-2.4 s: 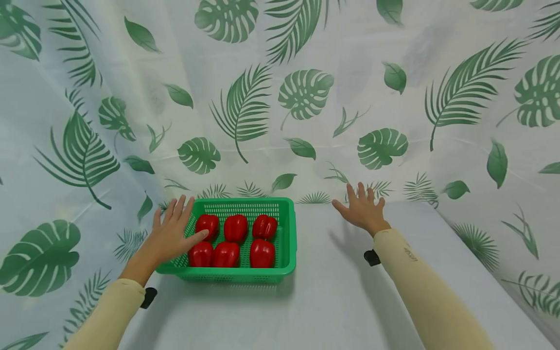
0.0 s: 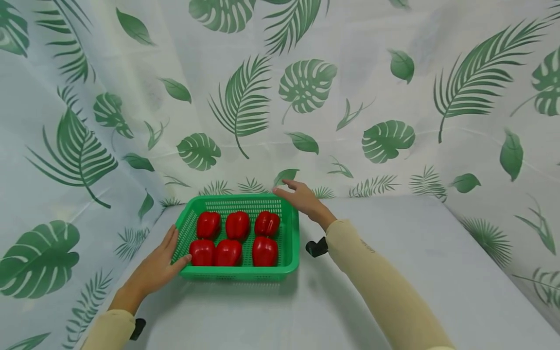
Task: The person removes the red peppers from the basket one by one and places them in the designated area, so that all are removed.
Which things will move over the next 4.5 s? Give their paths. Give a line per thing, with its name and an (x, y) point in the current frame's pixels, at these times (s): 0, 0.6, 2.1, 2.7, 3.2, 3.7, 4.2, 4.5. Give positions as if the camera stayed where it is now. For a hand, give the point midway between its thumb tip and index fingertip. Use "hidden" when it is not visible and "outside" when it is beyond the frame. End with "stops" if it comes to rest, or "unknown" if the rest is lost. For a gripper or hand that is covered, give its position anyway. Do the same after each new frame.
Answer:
red bell pepper: (267, 224) (267, 224) (265, 224) (264, 222) (262, 215) (264, 208) (277, 201) (288, 198)
right hand: (288, 186) (273, 199) (271, 219) (271, 215) (270, 205) (273, 196) (288, 189) (299, 185)

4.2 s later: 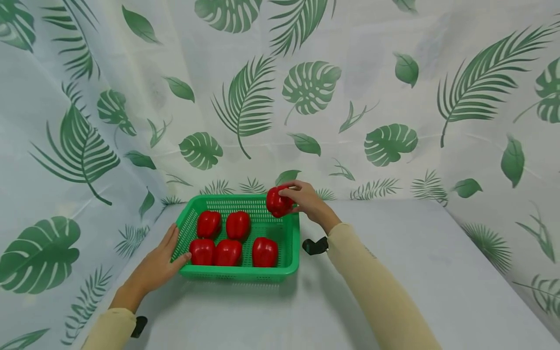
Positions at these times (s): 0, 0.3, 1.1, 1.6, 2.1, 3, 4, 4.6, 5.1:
red bell pepper: (279, 201) (289, 199) (315, 205) (317, 222) (312, 226) (319, 229) stops
right hand: (290, 190) (301, 186) (328, 193) (328, 210) (323, 215) (336, 205) (323, 195) (309, 197) (294, 205)

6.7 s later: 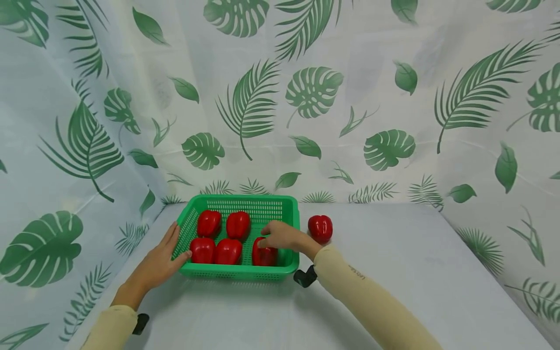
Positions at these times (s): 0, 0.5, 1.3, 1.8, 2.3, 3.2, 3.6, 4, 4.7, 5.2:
red bell pepper: (264, 253) (262, 253) (260, 253) (259, 254) (258, 253) (258, 251) (257, 248) (262, 243) (280, 232) (301, 228)
right hand: (268, 241) (266, 246) (264, 252) (265, 251) (264, 252) (265, 241) (266, 238) (273, 231) (292, 219) (314, 216)

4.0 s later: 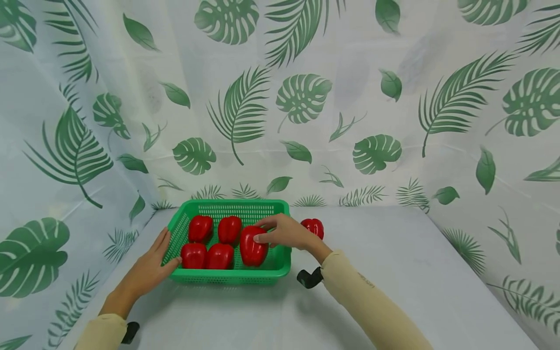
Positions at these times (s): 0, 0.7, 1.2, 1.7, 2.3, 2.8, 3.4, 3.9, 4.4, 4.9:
red bell pepper: (254, 246) (267, 239) (287, 234) (305, 238) (312, 259) (311, 262) (301, 260) stops
right hand: (264, 234) (284, 222) (305, 219) (323, 226) (326, 245) (326, 252) (329, 242) (337, 222) (328, 208) (315, 202)

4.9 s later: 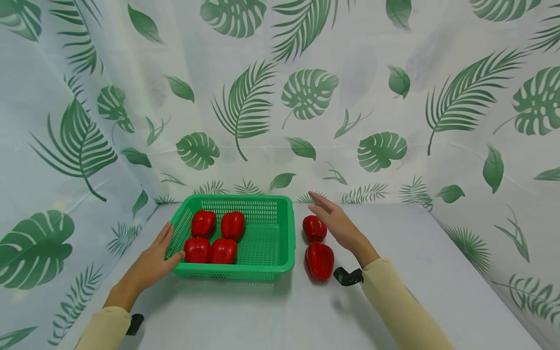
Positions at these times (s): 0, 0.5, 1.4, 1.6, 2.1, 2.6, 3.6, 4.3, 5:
right hand: (319, 200) (306, 193) (279, 185) (273, 183) (261, 185) (251, 191) (243, 208) (243, 216) (242, 221)

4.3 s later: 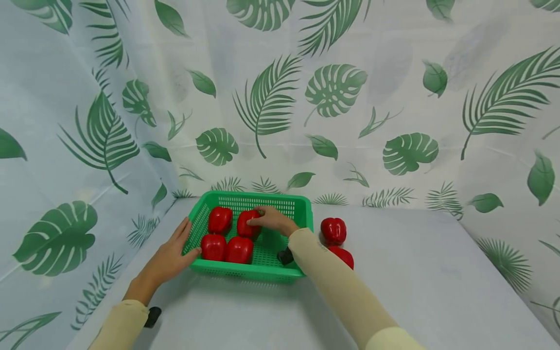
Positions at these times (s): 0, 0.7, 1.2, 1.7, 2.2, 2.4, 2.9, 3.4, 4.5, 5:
red bell pepper: (249, 225) (248, 224) (250, 223) (250, 221) (250, 215) (251, 213) (260, 206) (278, 202) (318, 200) (341, 207)
right hand: (260, 215) (259, 220) (259, 217) (261, 211) (261, 205) (263, 202) (273, 195) (290, 192) (336, 194) (358, 198)

